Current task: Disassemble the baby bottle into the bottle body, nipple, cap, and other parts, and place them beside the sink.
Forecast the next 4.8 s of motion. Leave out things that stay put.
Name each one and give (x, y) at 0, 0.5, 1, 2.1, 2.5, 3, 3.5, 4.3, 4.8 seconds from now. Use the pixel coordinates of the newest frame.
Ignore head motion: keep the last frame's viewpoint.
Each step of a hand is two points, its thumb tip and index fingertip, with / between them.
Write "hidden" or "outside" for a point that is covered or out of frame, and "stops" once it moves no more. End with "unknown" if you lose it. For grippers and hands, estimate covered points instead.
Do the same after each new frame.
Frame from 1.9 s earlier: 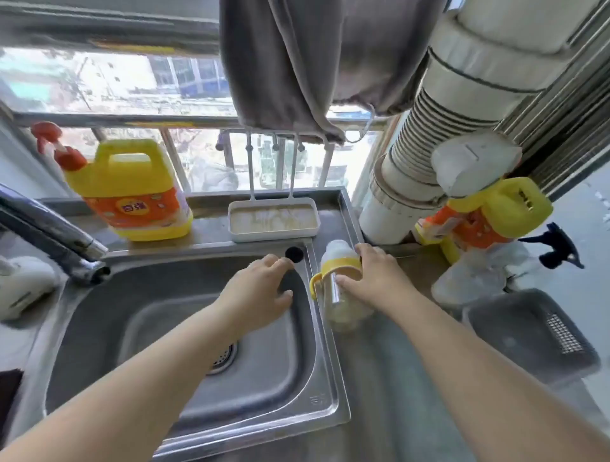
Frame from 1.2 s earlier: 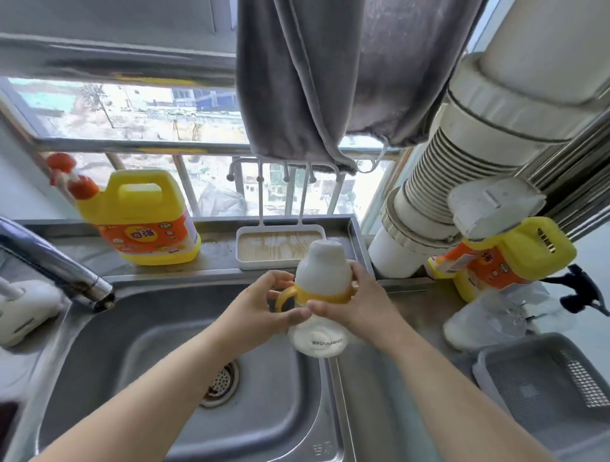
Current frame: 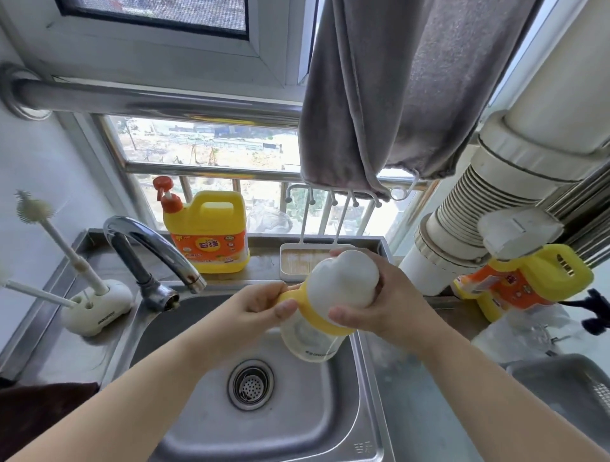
clear baby bottle body: (311, 340) (305, 342) (316, 337) (334, 313) (322, 311) (325, 310) (343, 310) (388, 335) (393, 326)
white bottle cap: (344, 280) (395, 303) (368, 297) stops
yellow handled collar with white ring: (323, 311) (320, 311) (325, 313) (371, 272) (357, 266) (362, 265) (379, 271) (452, 290) (438, 301)
yellow bottle nipple: hidden (327, 293) (329, 297) (384, 255) (367, 249) (371, 244) (398, 260) (476, 281) (455, 297)
pale yellow straw: hidden hidden hidden (334, 290) (322, 288) (320, 287) (349, 304) (429, 321) (418, 316)
left hand: (303, 300)/(297, 312) (301, 312)/(292, 329) (307, 316)/(297, 334) (331, 334)/(337, 297) (324, 325)/(328, 289) (321, 321)/(344, 291) (339, 319)/(351, 293) (373, 348)/(382, 334) (395, 359)/(378, 309)
right hand: (323, 319)/(328, 261) (382, 287)/(388, 298) (363, 301)/(380, 277) (373, 292)/(351, 257) (347, 281)/(341, 256) (377, 308)/(357, 241) (371, 298)/(365, 274) (456, 319)/(438, 272) (433, 313)/(428, 293)

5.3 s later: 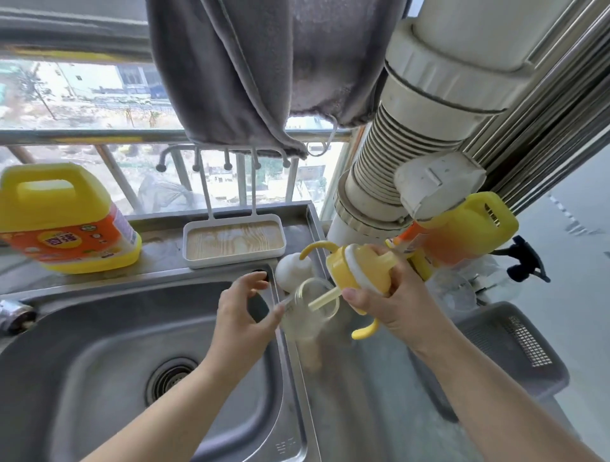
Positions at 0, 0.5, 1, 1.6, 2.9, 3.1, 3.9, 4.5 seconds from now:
yellow handled collar with white ring: (355, 272) (153, 332) (23, 425) (37, 425) (288, 382) (303, 376) (323, 375) (323, 375)
yellow bottle nipple: (376, 266) (234, 300) (164, 348) (167, 351) (375, 378) (382, 376) (369, 364) (233, 366)
pale yellow straw: (325, 299) hidden hidden hidden (332, 382) (341, 380) (330, 377) (271, 383)
left hand: (289, 307)/(274, 278) (189, 325)/(204, 324) (123, 360)/(153, 345) (135, 356)/(152, 351) (281, 350)/(295, 355) (288, 351)/(302, 358) (290, 377)/(289, 375) (210, 377)/(216, 393)
right hand: (343, 297)/(354, 250) (176, 358)/(214, 272) (138, 382)/(133, 310) (132, 380)/(145, 295) (364, 380)/(350, 323) (372, 378)/(358, 324) (358, 374)/(342, 318) (204, 404)/(216, 334)

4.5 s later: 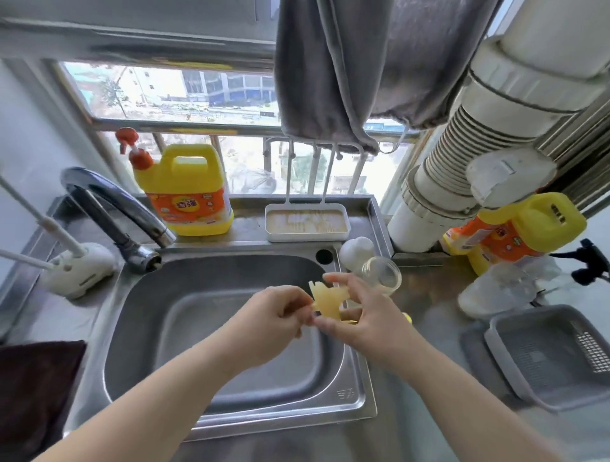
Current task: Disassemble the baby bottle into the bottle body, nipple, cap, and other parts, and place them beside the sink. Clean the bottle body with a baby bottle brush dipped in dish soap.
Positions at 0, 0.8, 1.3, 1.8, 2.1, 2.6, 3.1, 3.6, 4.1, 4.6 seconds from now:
yellow bottle nipple: (330, 300) (327, 313) (440, 373) (388, 385) (386, 385) hidden hidden hidden hidden hidden
pale yellow straw: (350, 325) (281, 315) (385, 368) (372, 359) (374, 361) hidden hidden hidden hidden hidden
white round-headed bottle brush: (17, 257) (17, 257) (17, 257) (17, 257) (17, 257) (17, 257) (17, 257) (17, 257) (15, 248) outside
left hand: (309, 309)/(316, 317) (280, 317)/(290, 316) (368, 364)/(375, 364) (363, 363)/(360, 362) (354, 364)/(358, 360) (203, 323)/(204, 311) (55, 353)/(56, 338) (9, 349)/(4, 333) outside outside
right hand: (312, 320)/(318, 275) (322, 320)/(318, 293) (426, 377)/(434, 350) (388, 437)/(391, 391) (383, 416)/(381, 380) (281, 307)/(271, 288) (162, 322)/(156, 305) (97, 314)/(95, 299) outside outside

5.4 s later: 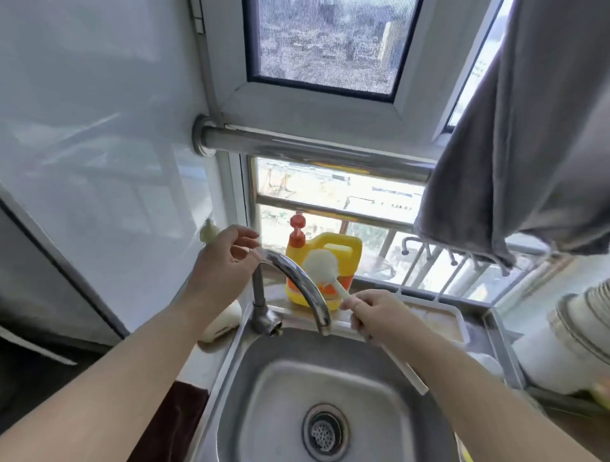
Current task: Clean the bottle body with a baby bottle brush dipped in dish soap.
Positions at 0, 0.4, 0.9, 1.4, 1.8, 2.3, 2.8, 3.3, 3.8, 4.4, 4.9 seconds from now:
clear baby bottle body: (497, 417) (497, 417) (497, 417) (497, 417) (497, 417) (497, 417) (497, 417) (497, 417) (499, 413) (455, 371) (347, 380)
white round-headed bottle brush: (361, 317) (338, 288) (344, 286) (346, 282) (343, 285) (338, 286) (372, 307) outside outside outside (431, 388)
left hand: (260, 244)/(261, 236) (293, 205)/(310, 219) (297, 232)/(310, 221) (289, 236)/(310, 220) (282, 225)/(307, 224) (280, 222)/(310, 222) (311, 205)/(332, 197) (476, 395)/(498, 393) (540, 460)/(503, 380) (487, 415)/(474, 343) (374, 438)/(372, 360)
right hand: (348, 298)/(342, 316) (321, 272)/(315, 285) (329, 268)/(320, 274) (328, 269)/(321, 277) (326, 273)/(316, 279) (322, 274)/(313, 282) (355, 292)/(343, 295) outside outside (605, 427)/(576, 405) (431, 381)/(434, 377)

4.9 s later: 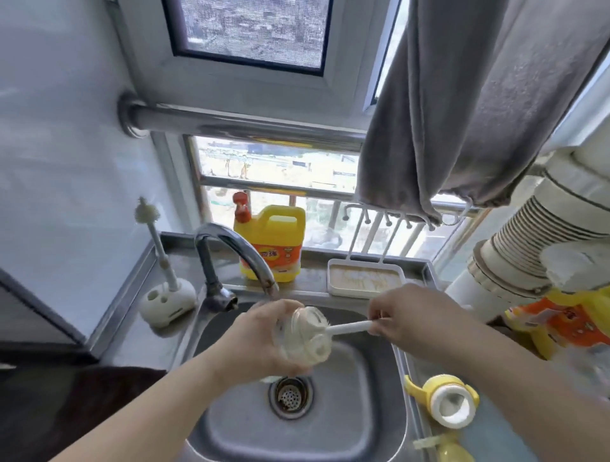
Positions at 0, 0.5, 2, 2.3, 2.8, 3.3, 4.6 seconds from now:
clear baby bottle body: (294, 335) (297, 346) (349, 324) (353, 325) (364, 311) (356, 309) (368, 298)
white round-headed bottle brush: (362, 327) (356, 333) (406, 338) (411, 313) (416, 309) (413, 333) (425, 301)
left hand: (313, 374)/(312, 311) (313, 380)/(314, 316) (366, 351)/(356, 286) (368, 357)/(360, 291) (380, 346)/(366, 278) (368, 339)/(358, 277) (381, 327)/(374, 261)
right hand: (360, 319)/(364, 317) (360, 348)/(366, 346) (394, 331)/(403, 339) (410, 306)/(405, 310) (407, 297)/(413, 305) (405, 324)/(411, 342) (420, 293)/(424, 299)

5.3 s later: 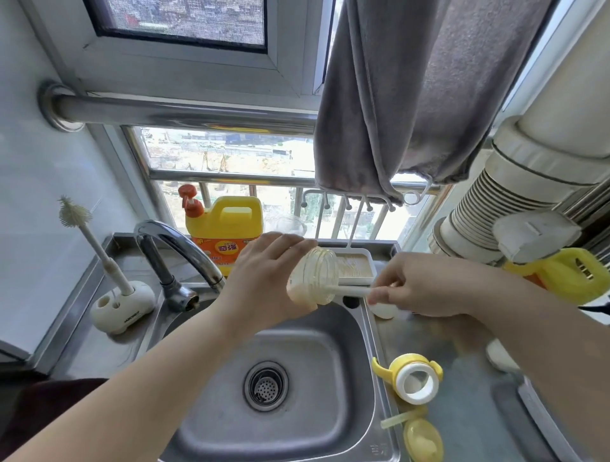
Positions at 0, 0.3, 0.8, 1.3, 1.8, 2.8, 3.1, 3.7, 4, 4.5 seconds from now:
clear baby bottle body: (302, 277) (300, 278) (300, 276) (290, 266) (301, 282) (304, 282) (295, 277) (282, 277) (279, 274) (283, 269)
white round-headed bottle brush: (371, 292) (372, 272) (381, 272) (359, 299) (379, 268) (366, 281) (351, 282) (362, 259) (372, 279) (372, 255)
left hand: (321, 302)/(312, 243) (317, 311)/(312, 242) (321, 312)/(311, 247) (311, 300)/(296, 237) (314, 310)/(316, 243) (315, 321)/(319, 243) (302, 314)/(305, 240) (293, 316)/(291, 241) (287, 313)/(286, 240) (297, 307)/(291, 232)
right hand: (362, 286)/(365, 301) (380, 273)/(375, 277) (376, 265)/(376, 271) (355, 290)/(347, 310) (389, 299)/(378, 284) (348, 268)/(353, 276) (339, 272)/(348, 277) (351, 249)/(348, 251) (358, 267)/(361, 281) (360, 246)/(367, 251)

